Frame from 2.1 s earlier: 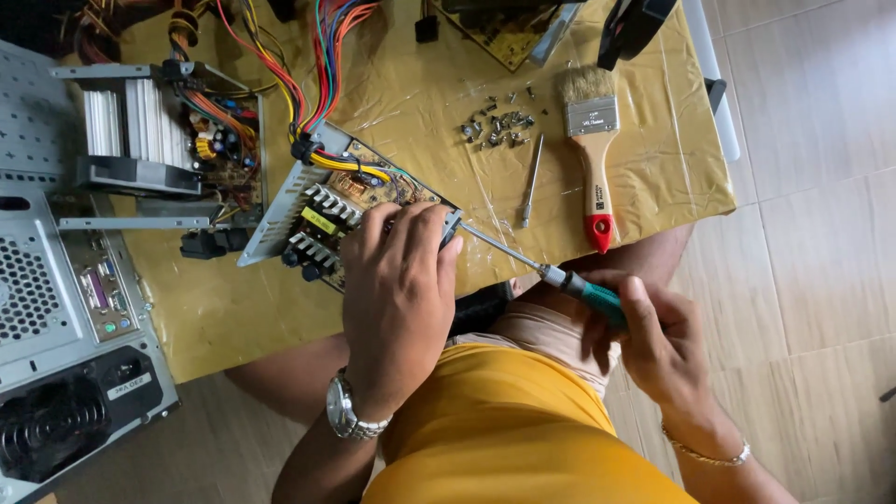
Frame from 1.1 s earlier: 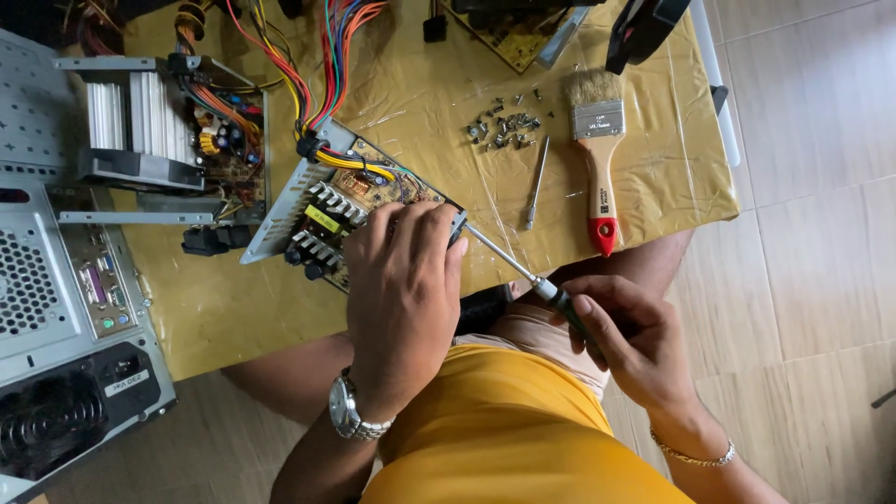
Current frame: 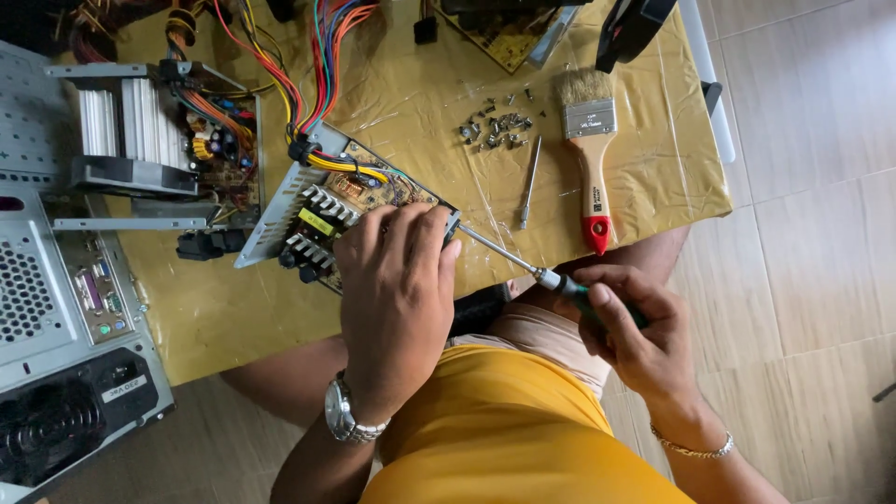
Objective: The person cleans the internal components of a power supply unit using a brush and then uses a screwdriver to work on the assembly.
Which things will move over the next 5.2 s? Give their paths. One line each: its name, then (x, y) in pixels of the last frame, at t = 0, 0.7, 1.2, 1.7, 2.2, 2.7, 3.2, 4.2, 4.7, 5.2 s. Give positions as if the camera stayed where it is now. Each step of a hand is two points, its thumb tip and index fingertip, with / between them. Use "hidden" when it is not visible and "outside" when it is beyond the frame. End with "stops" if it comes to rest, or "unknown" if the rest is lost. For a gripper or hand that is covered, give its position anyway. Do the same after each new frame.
green-handled screwdriver: (561, 284) (564, 282) (565, 282) (566, 282) (562, 285) (561, 286) (569, 286) (587, 289) (591, 290) (552, 315)
left hand: (455, 241)/(447, 220) (455, 240)/(447, 220) (457, 240)/(447, 221) (454, 241)/(446, 221) (458, 239)/(448, 221) (460, 242)/(447, 221) (456, 240)/(447, 197) (428, 161)/(429, 169) (447, 147)/(444, 146) (437, 284)/(422, 245)
right hand: (597, 289)/(576, 280) (597, 290)/(580, 283) (592, 301)/(582, 284) (599, 296)/(587, 280) (589, 296)/(574, 278) (583, 300)/(580, 275) (586, 304)/(585, 283) (599, 306)/(600, 285) (603, 307)/(604, 286) (570, 334)/(566, 306)

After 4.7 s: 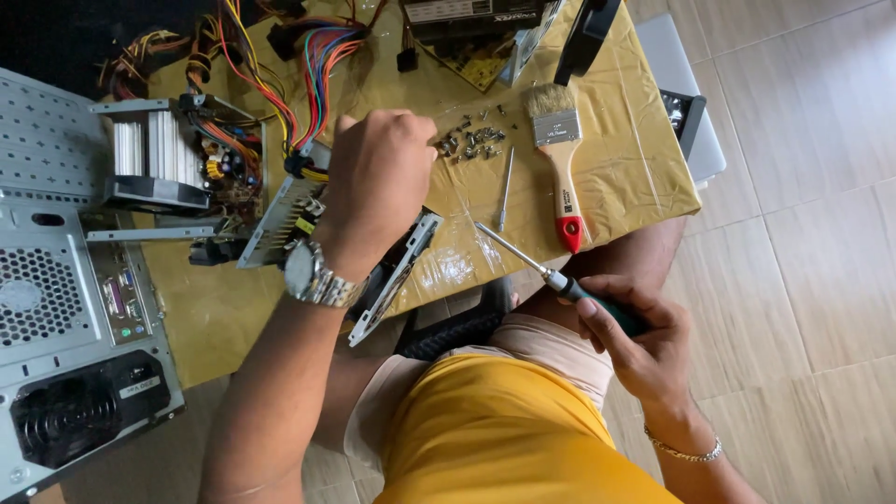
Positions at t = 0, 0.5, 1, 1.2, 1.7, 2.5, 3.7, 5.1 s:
green-handled screwdriver: (566, 286) (528, 310) (513, 309) (511, 307) (513, 316) (519, 301) (512, 302) (509, 306)
left hand: (426, 158)/(424, 158) (410, 276)/(395, 240) (405, 266)/(399, 249) (404, 265)/(400, 250) (402, 266)/(404, 252) (397, 262)/(394, 247) stops
right hand: (577, 301)/(578, 282) (545, 327)/(542, 302) (527, 327)/(522, 303) (530, 322)/(523, 301) (538, 316)/(509, 340) (548, 304)/(534, 299) (539, 312)/(530, 289) (539, 303)/(512, 302)

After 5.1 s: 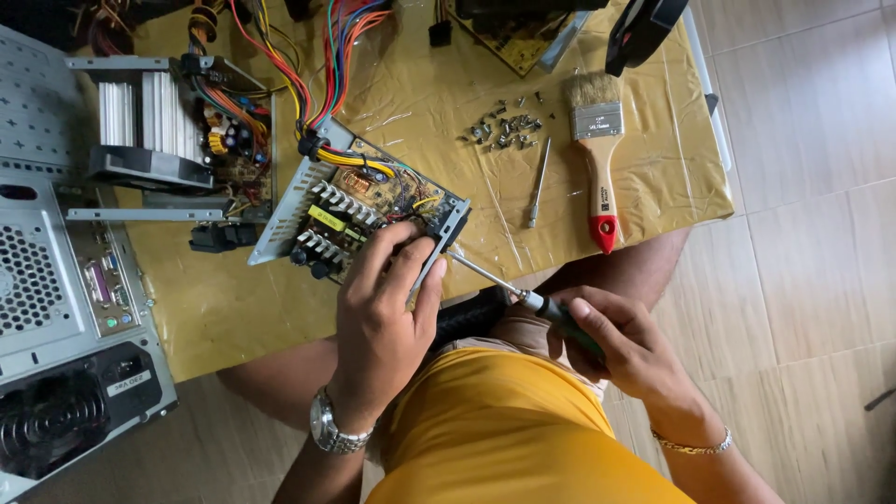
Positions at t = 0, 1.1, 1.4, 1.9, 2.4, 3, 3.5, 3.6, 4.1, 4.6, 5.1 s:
green-handled screwdriver: (543, 307) (547, 302) (549, 300) (538, 315) (543, 306) (545, 303) (554, 313) (558, 318) (584, 301) (594, 295) (551, 295)
left hand: (444, 258)/(438, 241) (444, 259)/(440, 243) (445, 257)/(442, 241) (446, 258)/(440, 244) (446, 258)/(440, 242) (453, 258)/(442, 238) (453, 264)/(453, 254) (449, 268)/(454, 266) (425, 149)/(413, 182) (462, 141)/(453, 131) (448, 256)/(426, 203)
right hand: (577, 305)/(546, 302) (564, 320)/(554, 286) (550, 325)/(555, 283) (561, 315)/(536, 304) (551, 330)/(554, 297) (553, 332)/(560, 302) (561, 335)/(568, 309) (567, 338)/(574, 313) (592, 323)/(595, 305) (605, 316)/(603, 299) (567, 324)/(564, 295)

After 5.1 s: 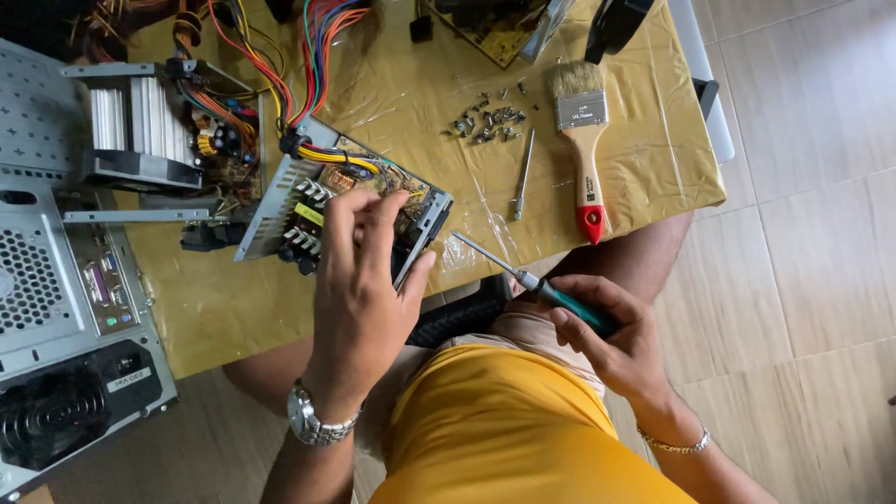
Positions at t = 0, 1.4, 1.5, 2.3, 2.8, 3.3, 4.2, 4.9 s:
green-handled screwdriver: (539, 287) (523, 226) (531, 229) (526, 215) (536, 288) (517, 314) (521, 323) (528, 314)
black power inlet socket: (438, 225) (459, 251) (464, 249) (466, 214) (460, 228) (430, 207) (461, 230) (461, 230)
left hand: (431, 250)/(404, 197) (428, 251)/(419, 222) (432, 253)/(423, 224) (424, 275)/(410, 232) (411, 276)/(379, 252) (362, 262)/(326, 233) (405, 276)/(418, 243) (408, 272)/(411, 242)
right hand: (555, 316)/(553, 287) (452, 256)/(491, 259) (456, 257)/(494, 264) (465, 227)/(487, 231) (484, 295)/(510, 308) (508, 333)/(507, 319) (536, 343)/(515, 313) (535, 330)/(524, 311)

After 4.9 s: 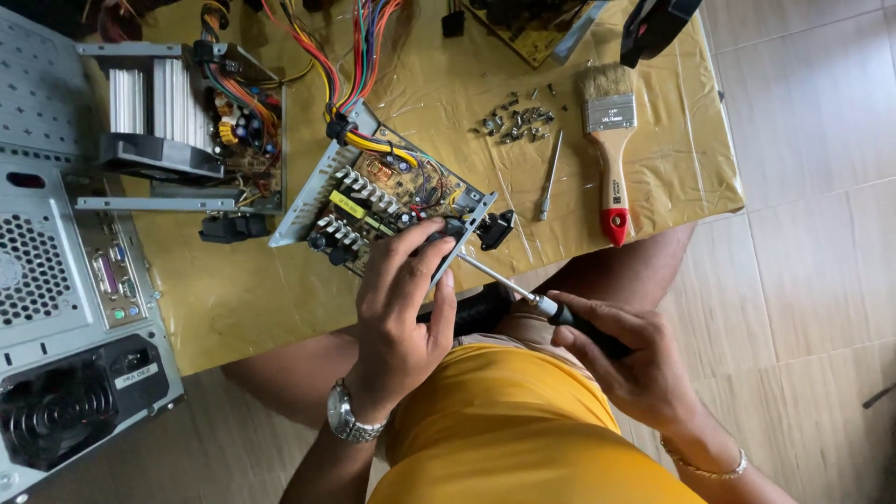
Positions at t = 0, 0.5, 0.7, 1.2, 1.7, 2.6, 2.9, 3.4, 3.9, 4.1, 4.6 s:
green-handled screwdriver: (556, 312) (562, 311) (564, 310) (564, 314) (570, 309) (577, 316) (621, 303) (622, 301) (587, 312) (540, 332) (533, 345)
left hand: (445, 267)/(449, 237) (446, 269)/(450, 238) (445, 269)/(450, 238) (446, 266)/(453, 237) (459, 268)/(453, 237) (470, 259)/(475, 252) (458, 204)/(462, 200) (482, 140)/(483, 135) (434, 281)/(416, 245) (433, 302)/(404, 260) (440, 293)/(401, 273)
right hand: (564, 329)/(551, 309) (573, 340)/(569, 294) (585, 333)/(560, 305) (575, 329)/(566, 297) (582, 325)/(591, 309) (582, 323)/(599, 329) (617, 316)/(645, 319) (619, 319)/(647, 315) (601, 338)/(580, 309) (558, 349)/(537, 327) (549, 361)/(530, 342)

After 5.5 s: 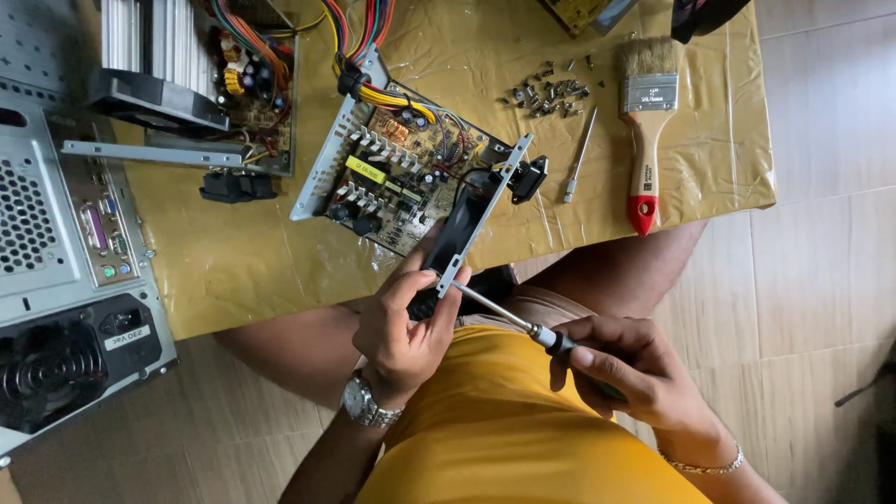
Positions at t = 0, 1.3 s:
right hand: (577, 351)/(548, 351) (592, 334)/(565, 341)

